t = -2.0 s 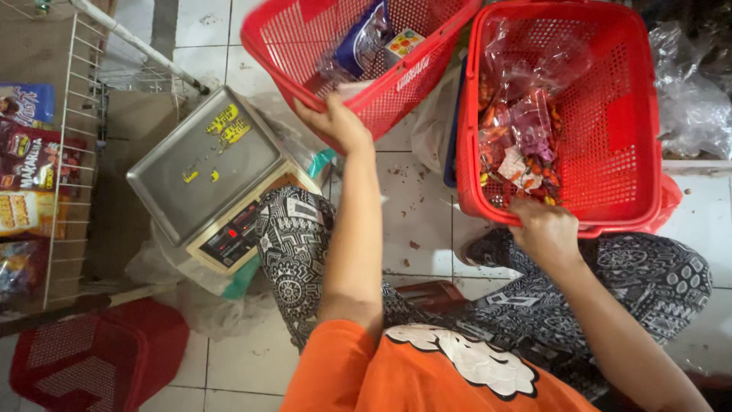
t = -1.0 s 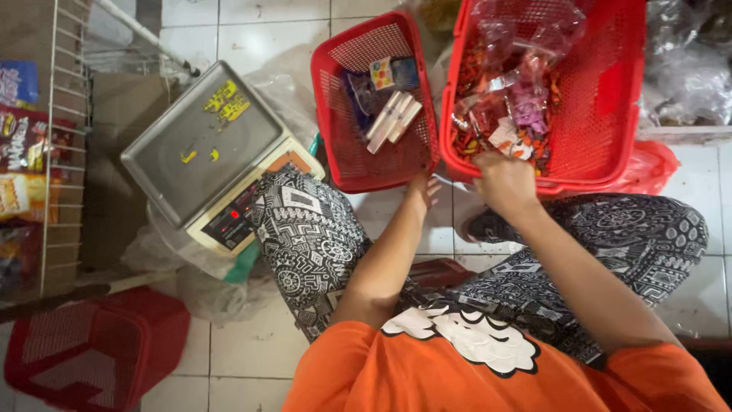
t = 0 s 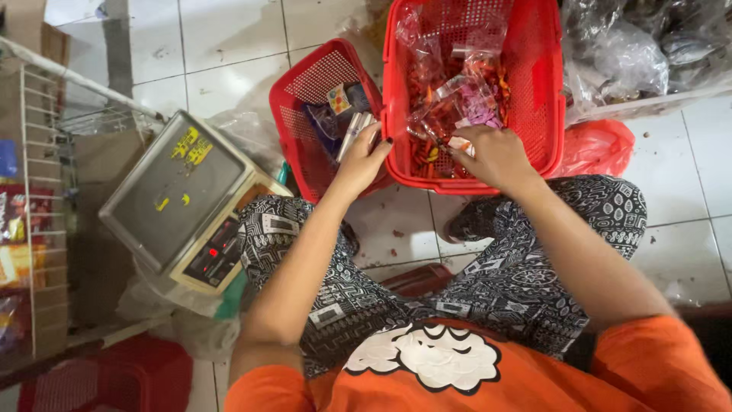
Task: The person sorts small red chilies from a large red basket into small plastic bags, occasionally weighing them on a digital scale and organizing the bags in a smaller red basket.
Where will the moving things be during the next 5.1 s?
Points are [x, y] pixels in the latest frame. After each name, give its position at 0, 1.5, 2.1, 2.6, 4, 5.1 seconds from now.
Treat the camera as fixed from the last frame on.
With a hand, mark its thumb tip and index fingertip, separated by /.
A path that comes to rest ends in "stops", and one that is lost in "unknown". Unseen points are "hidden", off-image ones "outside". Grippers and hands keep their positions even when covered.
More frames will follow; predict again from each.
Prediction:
small clear plastic bag: [437, 114] [429, 135] [426, 118] [414, 121] [409, 134] [429, 108]
left hand: [388, 147]/[382, 127] [385, 116]/[379, 111] [364, 114]/[358, 104] [424, 141]/[417, 127] [408, 142]/[403, 137] [421, 123]/[424, 110]
right hand: [459, 156]/[460, 140] [463, 133]/[460, 127] [481, 98]/[482, 99] [419, 123]/[425, 124] [421, 138]/[419, 134] [448, 122]/[445, 116]

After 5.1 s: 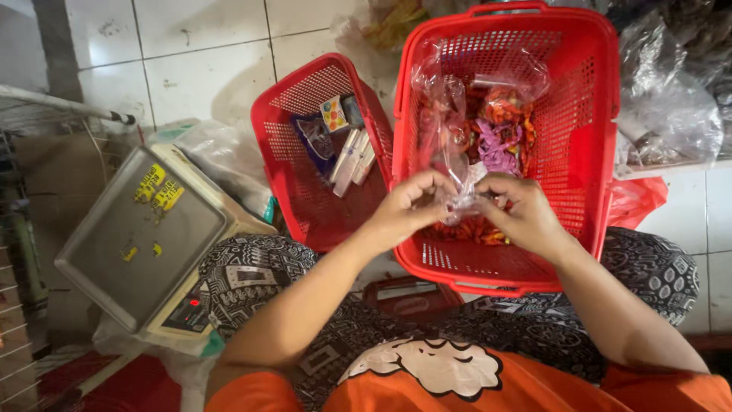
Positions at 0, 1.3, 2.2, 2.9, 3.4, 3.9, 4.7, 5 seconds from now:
small clear plastic bag: [460, 192] [459, 192] [462, 207] [462, 223] [454, 211] [405, 189] [153, 198] [196, 200]
left hand: [451, 213]/[454, 197] [446, 202]/[446, 190] [454, 222]/[454, 209] [450, 238]/[452, 228] [445, 233]/[449, 216] [388, 185]/[385, 175] [158, 207]/[141, 204] [178, 206]/[171, 201]
right hand: [478, 202]/[475, 193] [482, 187]/[477, 176] [474, 201]/[470, 188] [468, 229]/[465, 215] [470, 197]/[472, 186] [472, 206]/[451, 194] [231, 177]/[224, 172] [225, 174]/[231, 174]

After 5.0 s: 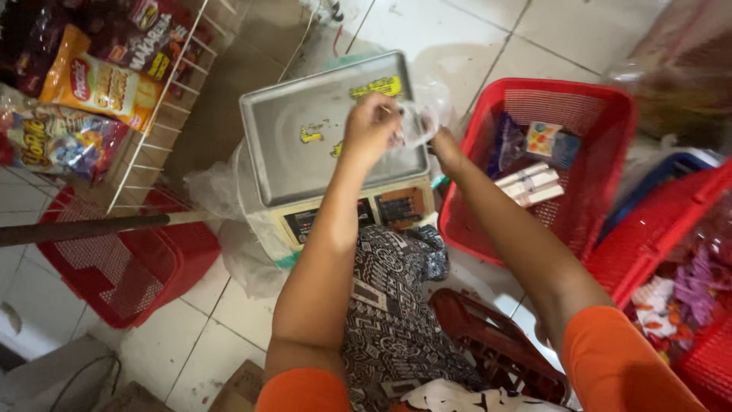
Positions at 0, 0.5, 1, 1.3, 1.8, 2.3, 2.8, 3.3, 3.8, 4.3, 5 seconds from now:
small clear plastic bag: [416, 124] [401, 117] [425, 105] [436, 114] [623, 185] [706, 292] [706, 270] [696, 255] [684, 271] [641, 257] [655, 280]
left hand: [398, 117]/[394, 109] [391, 107]/[387, 100] [413, 97]/[408, 89] [427, 101]/[421, 93] [615, 177]/[616, 163] [702, 282]/[698, 271] [690, 261]/[691, 249] [683, 246]/[685, 236] [669, 256]/[668, 251] [625, 249]/[629, 245] [639, 269]/[641, 261]
right hand: [425, 117]/[417, 119] [416, 109]/[403, 120] [414, 109]/[404, 109] [444, 116]/[447, 108] [729, 269]/[725, 241] [664, 280]/[661, 250] [618, 295]/[616, 284] [590, 318]/[592, 278] [563, 328]/[562, 310] [566, 285]/[562, 271] [603, 315]/[590, 295]

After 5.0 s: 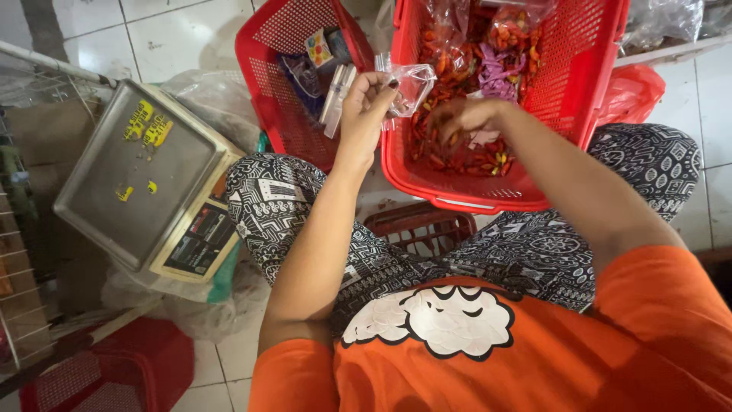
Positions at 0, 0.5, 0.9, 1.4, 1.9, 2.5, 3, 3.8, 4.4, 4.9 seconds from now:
small clear plastic bag: [409, 88] [421, 84] [429, 109] [425, 107] [420, 106] [426, 96] [429, 101] [291, 52] [280, 59] [264, 54]
bunch of chili-filled plastic bags: [480, 32] [480, 32] [480, 32] [480, 32] [480, 32] [480, 32] [480, 32] [458, 14] [437, 26] [332, 14]
handful of red chilies: [444, 128] [470, 67] [446, 67] [434, 82] [425, 89] [431, 93] [436, 97] [296, 50] [283, 59] [266, 55]
left hand: [392, 90]/[391, 83] [409, 92]/[403, 80] [412, 88]/[412, 83] [404, 77]/[409, 72] [406, 87]/[408, 80] [423, 94]/[420, 79] [417, 94]/[414, 86] [265, 62]/[257, 54] [257, 68]/[250, 61] [243, 68]/[239, 61]
right hand: [442, 142]/[429, 135] [480, 60]/[471, 45] [445, 75]/[442, 56] [451, 93]/[422, 74] [437, 102]/[424, 78] [439, 99]/[440, 85] [448, 94]/[443, 80] [493, 27]/[485, 10] outside outside

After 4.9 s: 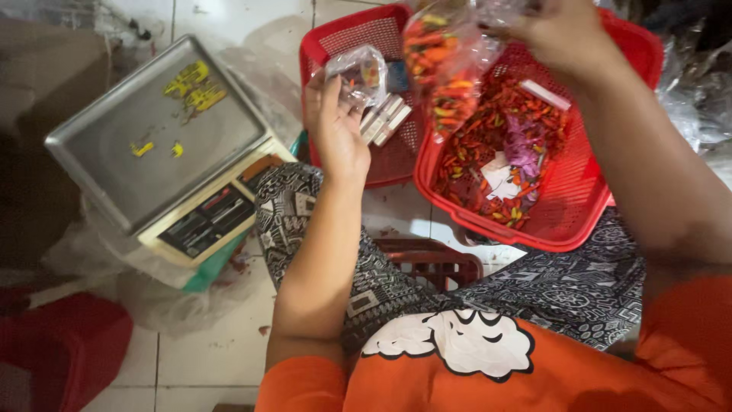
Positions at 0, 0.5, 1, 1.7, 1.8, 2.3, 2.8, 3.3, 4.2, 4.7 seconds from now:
large red basket: [538, 128] [538, 128] [538, 128] [560, 153] [572, 160] [530, 169] stops
small clear plastic bag: [357, 77] [359, 79] [395, 93] [402, 97] [406, 104] [421, 123] [441, 126] [423, 114] [423, 116] [436, 123]
bunch of chili-filled plastic bags: [444, 66] [375, 133] [385, 138] [405, 148] stops
clump of purple strips: [525, 142] [525, 142] [525, 142] [525, 142] [525, 142] [525, 142] [525, 142] [525, 142] [484, 186] [512, 125]
rolled pack of plastic bags: [544, 94] [544, 94] [544, 94] [544, 94] [544, 94] [544, 94] [544, 94] [483, 181] hidden hidden
left hand: [335, 82]/[330, 75] [336, 83]/[329, 76] [375, 90]/[369, 83] [384, 97]/[379, 91] [387, 100]/[383, 92] [418, 110]/[415, 103] [434, 109]/[428, 105] [401, 98]/[402, 90] [411, 103]/[408, 97] [423, 110]/[421, 104]
right hand: [488, 28]/[485, 9] [370, 109]/[365, 97] [609, 118]/[661, 78] [631, 190]/[649, 165] [632, 189]/[653, 167] [607, 183]/[617, 164] [547, 171]/[538, 158] [488, 194]/[492, 181] [486, 186]/[484, 168] [525, 135]/[531, 122]

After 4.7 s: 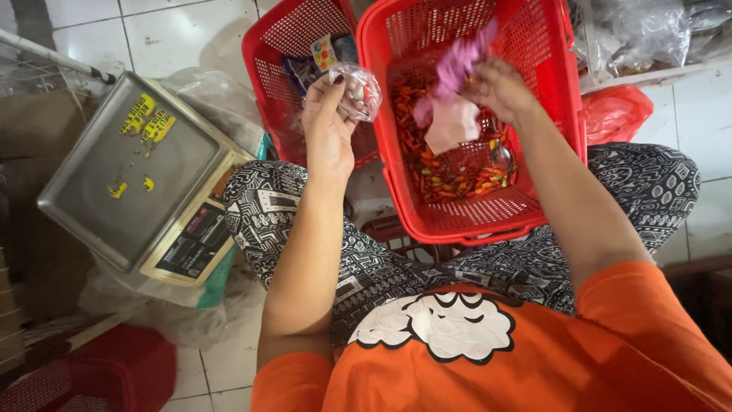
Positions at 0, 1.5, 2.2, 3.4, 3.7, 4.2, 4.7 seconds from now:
small clear plastic bag: [356, 93] [362, 99] [401, 101] [419, 117] [421, 125] [396, 101] [394, 101]
clump of purple strips: [460, 64] [428, 60] stops
white paper scrap: [451, 124] [458, 71] stops
left hand: [337, 84]/[336, 77] [347, 89]/[346, 84] [375, 93]/[373, 79] [405, 102]/[404, 96] [408, 109]/[407, 102] [380, 89]/[379, 87] [377, 90]/[376, 86]
right hand: [475, 72]/[482, 54] [469, 127]/[462, 96] [439, 134]/[435, 119] [443, 126]/[423, 90] [447, 98]/[437, 89] [432, 157]/[436, 143] [445, 149]/[450, 144]

